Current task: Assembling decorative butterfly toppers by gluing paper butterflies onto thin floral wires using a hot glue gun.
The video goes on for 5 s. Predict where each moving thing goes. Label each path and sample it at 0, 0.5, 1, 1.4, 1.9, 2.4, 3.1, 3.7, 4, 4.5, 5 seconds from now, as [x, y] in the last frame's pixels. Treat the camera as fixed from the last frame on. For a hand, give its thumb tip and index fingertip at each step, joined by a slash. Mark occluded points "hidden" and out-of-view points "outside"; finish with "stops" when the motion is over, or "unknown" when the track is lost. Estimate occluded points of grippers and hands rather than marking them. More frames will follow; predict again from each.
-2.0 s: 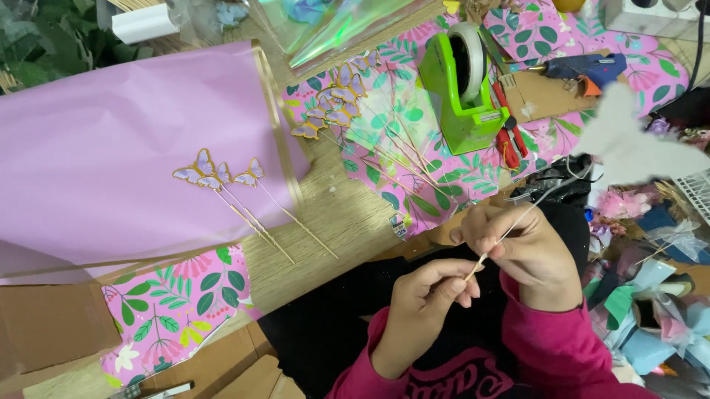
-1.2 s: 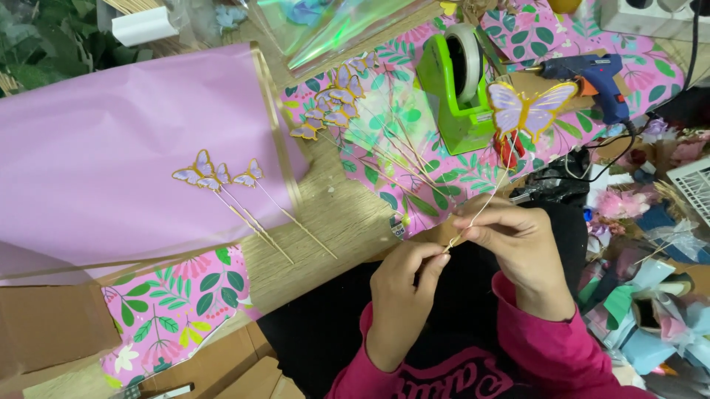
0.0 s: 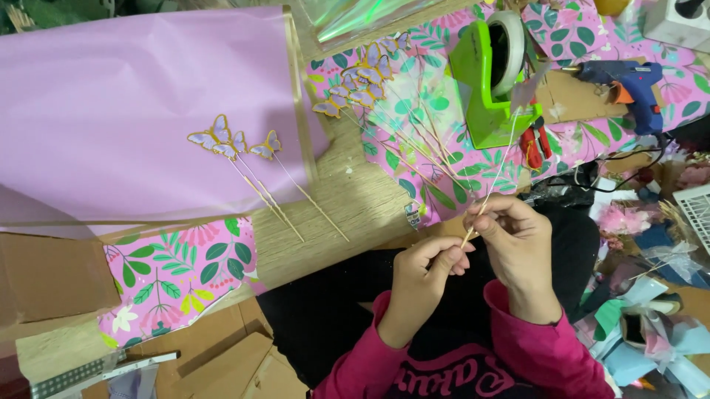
purple and gold paper butterfly with white back: [528, 89] [554, 95] [553, 96] [489, 92] [436, 166] [391, 182] [416, 155] [408, 159] [420, 164] [438, 163] [479, 206]
thin floral wire with wooden pick: [491, 188] [489, 194] [489, 186] [470, 186] [447, 221] [418, 233] [427, 234] [418, 237] [418, 234] [419, 236] [453, 278]
left hand: [457, 253]/[469, 247] [460, 252]/[476, 255] [458, 243]/[459, 236] [452, 248]/[463, 249] [434, 237]/[433, 217] [415, 214]/[414, 207] [430, 229]/[426, 218] [424, 230]/[418, 215] [426, 226]/[419, 206] [427, 242]/[429, 224] [458, 261]/[443, 213]
right hand: [479, 220]/[480, 208] [472, 223]/[467, 213] [471, 206]/[468, 205] [457, 229]/[455, 216] [443, 234]/[444, 228] [424, 253]/[423, 249] [426, 249]/[425, 246] [420, 261]/[420, 263] [416, 260]/[420, 263] [464, 251]/[460, 231] [503, 200]/[499, 204]

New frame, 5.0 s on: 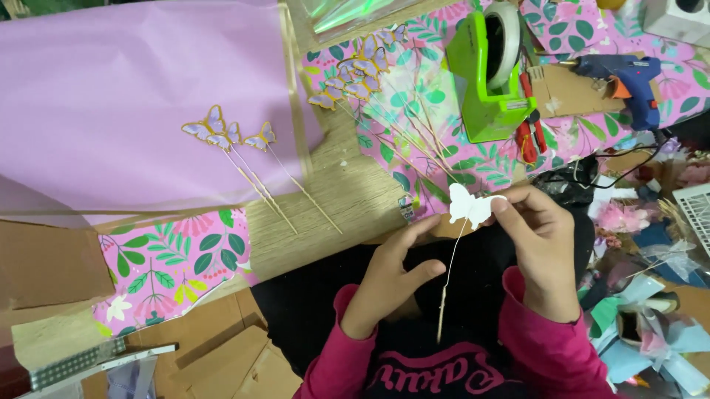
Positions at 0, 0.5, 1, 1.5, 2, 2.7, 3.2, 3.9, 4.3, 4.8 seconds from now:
purple and gold paper butterfly with white back: [474, 207] [430, 223] [422, 227] [401, 216] [439, 248] [435, 248] [426, 234] [448, 251] stops
thin floral wire with wooden pick: [447, 279] [424, 268] [431, 272] [413, 261] [420, 289] [428, 285] [431, 281] [441, 290] [441, 290] [445, 299]
red-handled cutting tool: [529, 127] [529, 127] [548, 118] [548, 215] [482, 252] [500, 246] [541, 118] [487, 244] [481, 247] [475, 246]
left hand: [451, 262]/[438, 214] [430, 230]/[428, 226] [414, 239]/[414, 229] [396, 231]/[396, 220] [431, 259]/[432, 240] [430, 262]/[428, 241] [424, 252]/[421, 225] [446, 267]/[444, 246] stops
right hand: [498, 202]/[494, 206] [545, 129]/[556, 126] [536, 130]/[543, 114] [533, 219]/[537, 188] [471, 259]/[472, 246] [493, 253]/[489, 231] [531, 103]/[554, 80] [475, 249]/[482, 233] stops

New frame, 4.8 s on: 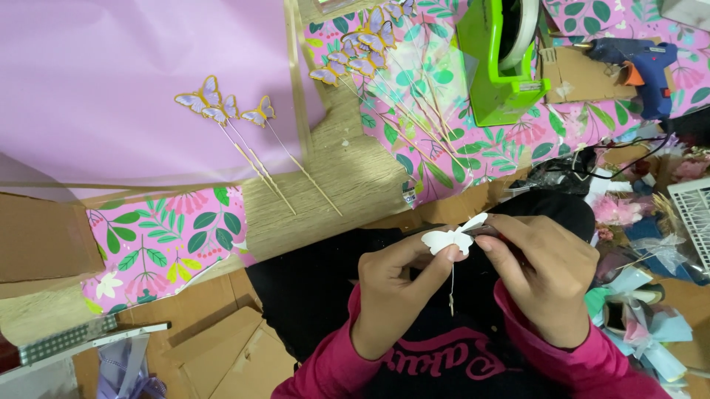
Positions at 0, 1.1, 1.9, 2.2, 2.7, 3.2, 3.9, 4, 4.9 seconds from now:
purple and gold paper butterfly with white back: [455, 238] [452, 242] [443, 223] [442, 219] [451, 221] [452, 228] [444, 231] [443, 234] [446, 246]
thin floral wire with wooden pick: [451, 286] [443, 286] [449, 278] [447, 270] [449, 269] [451, 267] [442, 279] [448, 294] [443, 307]
red-handled cutting tool: [488, 232] [489, 235] [549, 91] [539, 118] stops
left hand: [452, 256]/[454, 236] [450, 256]/[449, 238] [442, 240]/[443, 224] [441, 236]/[441, 217] [448, 239]/[445, 217] [448, 247]/[446, 219] [445, 247]/[441, 218] [446, 251]/[441, 220] [449, 262]/[451, 228]
right hand: [479, 237]/[490, 219] [471, 239]/[477, 222] [552, 79]/[576, 43] [576, 85]/[589, 64] [455, 226]/[463, 219] [451, 234]/[459, 233] [452, 229]/[450, 228] [452, 233]/[453, 232] [462, 243]/[462, 248]

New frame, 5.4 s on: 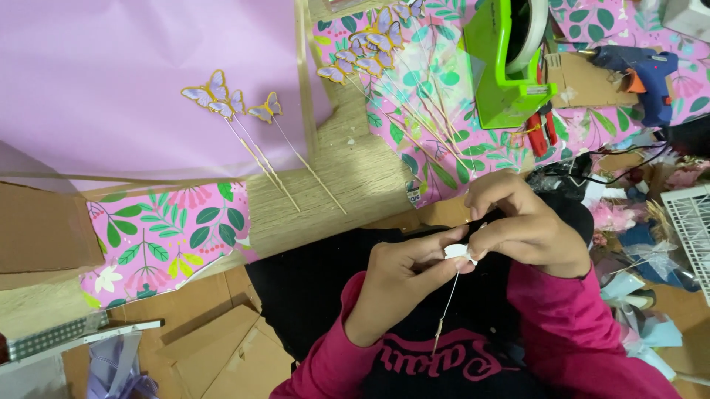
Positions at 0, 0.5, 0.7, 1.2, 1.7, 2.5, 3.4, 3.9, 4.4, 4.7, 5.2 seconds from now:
purple and gold paper butterfly with white back: [460, 252] [422, 225] [420, 218] [462, 213] [472, 214] [464, 221] [464, 237] [446, 211] [459, 212] [452, 209] [451, 211]
thin floral wire with wooden pick: [446, 310] [431, 297] [432, 280] [474, 261] [483, 265] hidden [443, 292] [449, 260] [463, 255] [455, 255] [451, 257]
left hand: [459, 267]/[464, 229] [426, 248]/[419, 210] [424, 238]/[421, 207] [462, 231]/[460, 202] [471, 229]/[470, 209] [459, 234]/[462, 202] [463, 257]/[468, 224] [446, 229]/[440, 197] [459, 228]/[455, 198] [452, 225]/[448, 195] [449, 226]/[447, 198]
right hand: [474, 242]/[476, 253] [554, 191]/[564, 186] [599, 148]/[615, 144] [573, 105]/[577, 105] [581, 104]/[603, 99] [469, 225]/[472, 220] [486, 238]/[492, 243] [602, 107]/[605, 101] [576, 83]/[576, 74] [578, 97]/[578, 88] [591, 106]/[593, 95]

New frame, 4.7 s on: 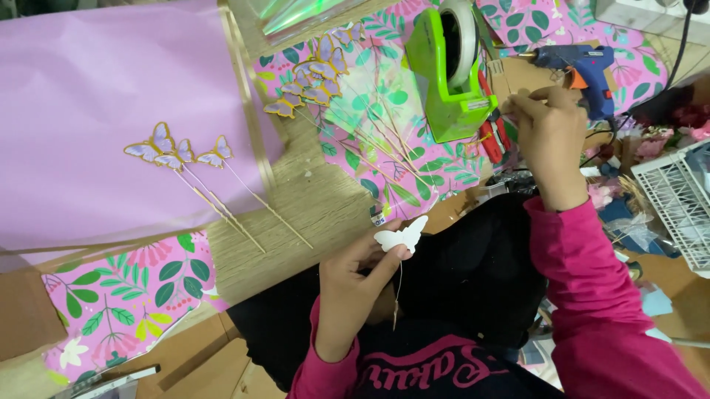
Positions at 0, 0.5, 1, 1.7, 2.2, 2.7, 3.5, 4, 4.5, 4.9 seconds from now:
purple and gold paper butterfly with white back: [402, 236] [401, 239] [379, 230] [219, 223] [286, 213] [358, 196] [394, 207] [402, 225] [387, 229] [390, 230]
thin floral wire with wooden pick: [397, 294] [394, 296] [384, 285] [360, 221] [332, 174] [327, 176] [320, 180] stops
blue hot glue gun: [581, 65] [581, 65] [581, 65] [581, 65] [581, 65] [578, 59] [693, 108] [556, 258] [488, 282] [483, 280]
left hand: [404, 253]/[397, 223] [401, 255]/[396, 225] [382, 246]/[379, 228] [230, 229]/[193, 216] [304, 230]/[262, 202] [369, 222]/[337, 182] [403, 233]/[373, 191] [393, 245]/[378, 228] [381, 251]/[370, 239] [382, 253]/[372, 238]
right hand: [516, 103]/[514, 95] [531, 109]/[531, 98] [506, 186]/[508, 182] [400, 247]/[399, 243] [376, 202]/[391, 193] [570, 99]/[598, 86] [638, 159]/[678, 110] [521, 280]/[530, 224] [465, 292]/[469, 260] [462, 290]/[466, 255]

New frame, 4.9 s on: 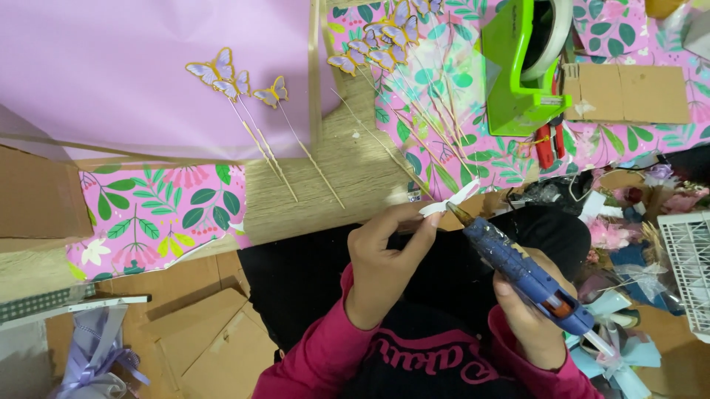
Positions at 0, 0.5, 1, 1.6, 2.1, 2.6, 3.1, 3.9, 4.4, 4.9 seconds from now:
purple and gold paper butterfly with white back: [449, 201] [451, 199] [446, 199] [442, 197] [422, 177] [315, 153] [287, 158] [267, 168] [351, 157] [410, 161]
thin floral wire with wooden pick: [382, 144] [382, 144] [382, 144] [382, 144] [382, 144] [382, 144] [382, 144] [408, 129] [426, 204] [472, 198]
blue hot glue gun: [524, 275] [524, 274] [522, 275] [518, 275] [664, 204] [668, 87] [657, 80] stops
left hand: [435, 222]/[429, 205] [437, 222]/[431, 207] [436, 220]/[427, 210] [432, 221]/[423, 204] [414, 203]/[406, 191] [319, 176]/[312, 164] [287, 177]/[282, 171] [266, 181]/[263, 184] [349, 174]/[345, 173] [403, 184]/[400, 174]
right hand: [495, 282]/[506, 249] [493, 280]/[505, 250] [491, 282]/[496, 259] [489, 284]/[500, 255] [637, 226]/[650, 205] [662, 103]/[680, 114] [609, 117]/[623, 104] [432, 157]/[436, 156] [424, 221]/[421, 211] [469, 221]/[468, 200]

